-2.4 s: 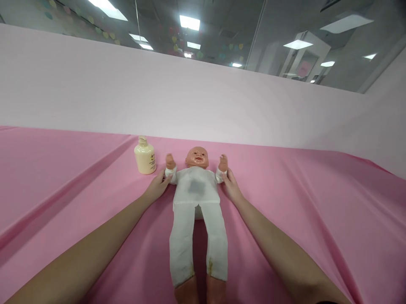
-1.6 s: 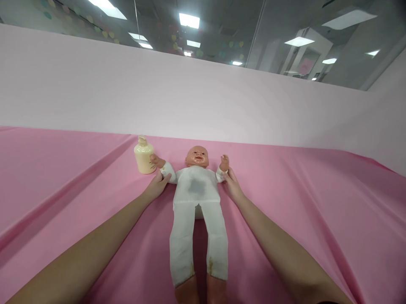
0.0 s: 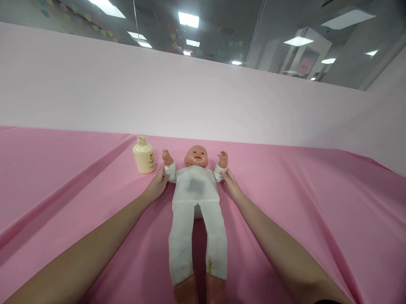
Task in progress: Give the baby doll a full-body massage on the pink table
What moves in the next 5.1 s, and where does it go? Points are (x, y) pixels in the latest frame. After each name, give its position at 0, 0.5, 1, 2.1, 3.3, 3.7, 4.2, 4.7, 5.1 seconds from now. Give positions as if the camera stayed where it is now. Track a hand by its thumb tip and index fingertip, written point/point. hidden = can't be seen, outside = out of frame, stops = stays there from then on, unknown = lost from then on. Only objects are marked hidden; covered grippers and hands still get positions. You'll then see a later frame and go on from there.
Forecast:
left hand: (170, 174)/(171, 164) (174, 178)/(180, 168) (172, 175)/(175, 168) (173, 178)/(177, 175) (174, 183)/(178, 176) (173, 175)/(175, 178) (174, 179)/(177, 175) (174, 183)/(178, 177) (174, 177)/(177, 176)
right hand: (223, 171)/(219, 166) (217, 178)/(215, 169) (221, 174)/(217, 172) (219, 178)/(215, 174) (219, 179)/(217, 174) (220, 174)/(216, 175) (220, 178)/(217, 173) (219, 179)/(216, 174) (219, 177)/(217, 171)

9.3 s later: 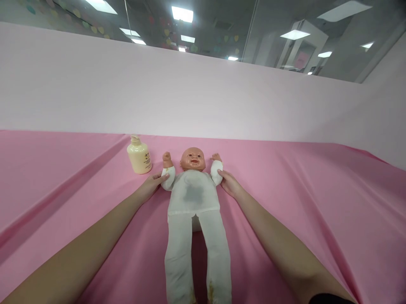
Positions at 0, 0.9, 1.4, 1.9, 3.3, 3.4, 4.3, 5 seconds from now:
left hand: (168, 175)/(173, 176) (168, 172)/(172, 175) (169, 176)/(174, 177) (172, 184)/(176, 177) (172, 188)/(176, 180) (172, 188)/(176, 180) (170, 177)/(175, 177) (172, 183)/(176, 176)
right hand: (219, 171)/(214, 170) (219, 171)/(215, 169) (218, 176)/(215, 169) (218, 181)/(215, 174) (217, 180)/(214, 174) (217, 180)/(214, 175) stops

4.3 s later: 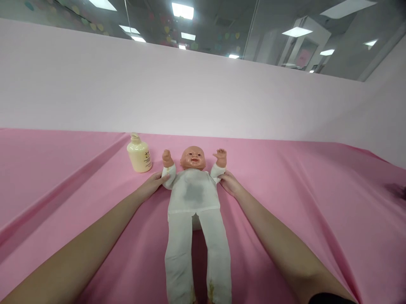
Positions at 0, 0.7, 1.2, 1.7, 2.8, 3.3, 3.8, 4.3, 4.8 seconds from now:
baby doll with white cloth body: (194, 201) (194, 200) (195, 199) (193, 193) (194, 193) (189, 204) (190, 190) (198, 187) (197, 189)
left hand: (170, 176)/(175, 176) (172, 182)/(177, 175) (161, 172)/(165, 167) (151, 167)/(153, 163) (155, 170)/(153, 166) unknown
right hand: (217, 175)/(214, 171) (216, 176)/(215, 172) (226, 167)/(224, 164) (236, 173)/(246, 163) outside/(199, 298) (209, 303)/(197, 266) (215, 240)/(214, 201) (206, 235)/(208, 200) (215, 277)/(213, 241)

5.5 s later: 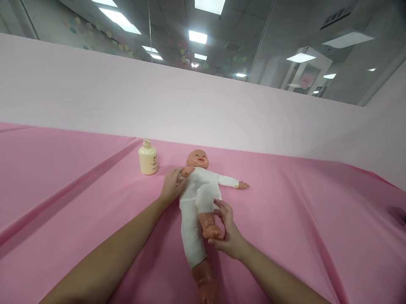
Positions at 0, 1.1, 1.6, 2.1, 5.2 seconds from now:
left hand: (186, 178)/(185, 170) (174, 171)/(170, 165) (181, 180)/(189, 176) unknown
right hand: (207, 242)/(218, 200) (240, 254)/(204, 227) (231, 206)/(210, 208) unknown

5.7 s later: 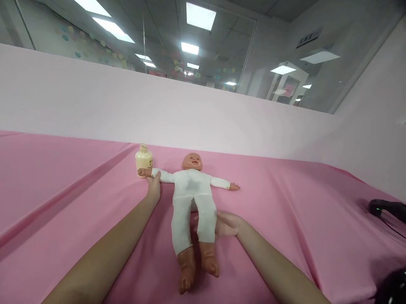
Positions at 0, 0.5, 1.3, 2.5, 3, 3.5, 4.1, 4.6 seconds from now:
right hand: (216, 210)/(196, 220) (228, 189)/(221, 190) (225, 174)/(223, 173) (207, 180)/(209, 175) (208, 179)/(210, 174) unknown

